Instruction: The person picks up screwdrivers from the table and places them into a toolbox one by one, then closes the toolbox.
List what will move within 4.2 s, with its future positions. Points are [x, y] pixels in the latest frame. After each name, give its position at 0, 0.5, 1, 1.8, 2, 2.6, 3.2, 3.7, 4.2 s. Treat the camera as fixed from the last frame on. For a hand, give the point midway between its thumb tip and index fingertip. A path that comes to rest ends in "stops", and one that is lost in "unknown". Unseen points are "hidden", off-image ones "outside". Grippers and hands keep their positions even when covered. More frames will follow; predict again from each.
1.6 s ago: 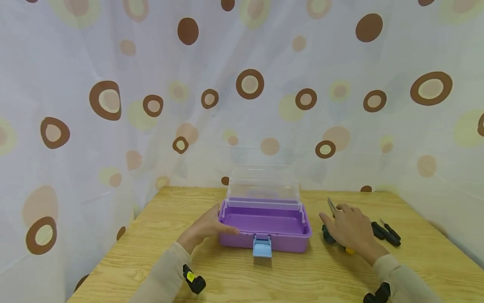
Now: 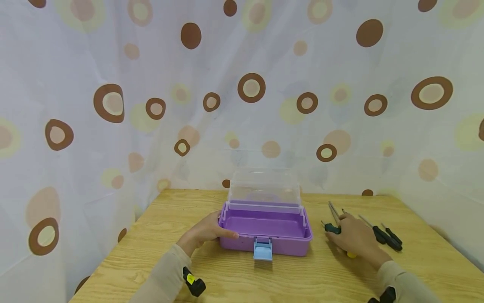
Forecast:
short green-handled screwdriver: [330, 228] [333, 215] [331, 209] [312, 208] [304, 208] [296, 209] [287, 214] [286, 218] [294, 223]
right hand: [333, 233] [338, 215] [337, 208] [318, 206] [310, 206] [303, 208] [294, 211] [291, 215] [291, 217]

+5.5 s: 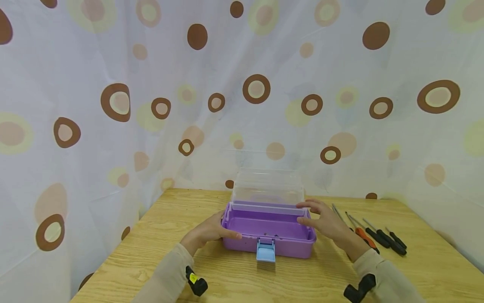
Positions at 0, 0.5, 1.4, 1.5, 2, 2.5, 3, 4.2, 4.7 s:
right hand: [300, 210] [306, 208] [318, 211] [319, 211] [328, 214] [334, 219] [341, 226] [347, 247] [350, 247]

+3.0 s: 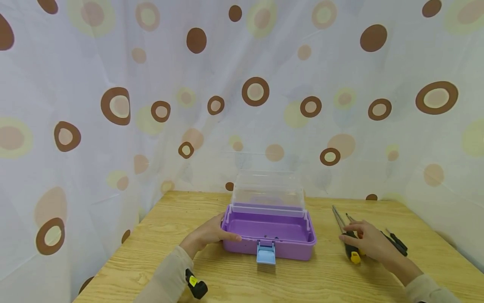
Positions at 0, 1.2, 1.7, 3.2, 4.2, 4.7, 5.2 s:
long black and yellow screwdriver: [345, 236] [344, 236] [344, 235] [350, 218] [350, 210] [349, 203] [337, 205]
right hand: [341, 228] [347, 248] [350, 248] [361, 225] [370, 213] [369, 207] [358, 206]

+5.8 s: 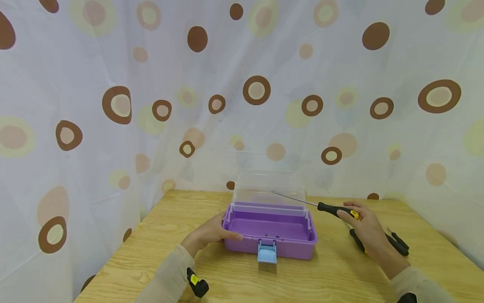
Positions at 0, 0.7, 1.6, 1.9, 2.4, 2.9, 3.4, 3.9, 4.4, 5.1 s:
long black and yellow screwdriver: [320, 206] [303, 212] [290, 214] [283, 219] [277, 224] [276, 234] stops
right hand: [342, 205] [324, 209] [310, 210] [302, 213] [296, 218] [302, 208] [306, 205] [307, 206] [313, 206] [325, 210]

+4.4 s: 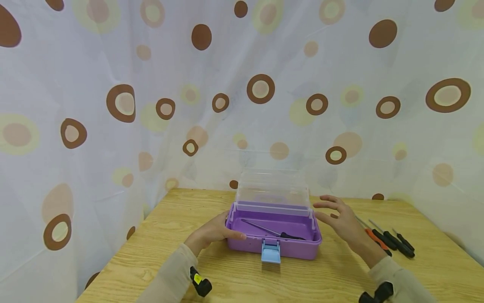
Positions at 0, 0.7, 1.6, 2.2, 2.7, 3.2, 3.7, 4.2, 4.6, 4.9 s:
long black and yellow screwdriver: [357, 232] [357, 232] [357, 232] [357, 232] [357, 232] [357, 232] [357, 232] [358, 230] [361, 227] [363, 223]
right hand: [317, 206] [329, 210] [352, 219] [357, 223] [362, 230] [362, 237] [363, 241] [366, 238] [369, 232] [373, 227]

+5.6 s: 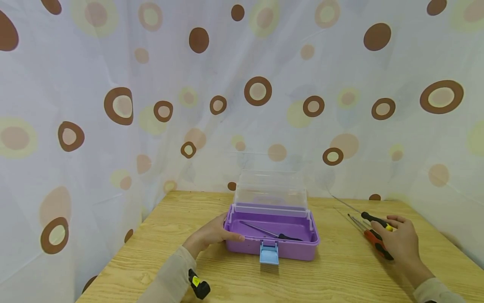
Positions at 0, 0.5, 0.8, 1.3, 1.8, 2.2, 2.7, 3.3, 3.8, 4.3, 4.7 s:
long black and yellow screwdriver: [364, 215] [363, 211] [359, 208] [355, 207] [348, 206] [332, 211] [318, 213] [300, 216] [291, 225] [276, 229] [276, 229]
right hand: [379, 217] [379, 213] [377, 210] [370, 211] [363, 210] [350, 211] [337, 210] [318, 214] [308, 220] [309, 214] [313, 212]

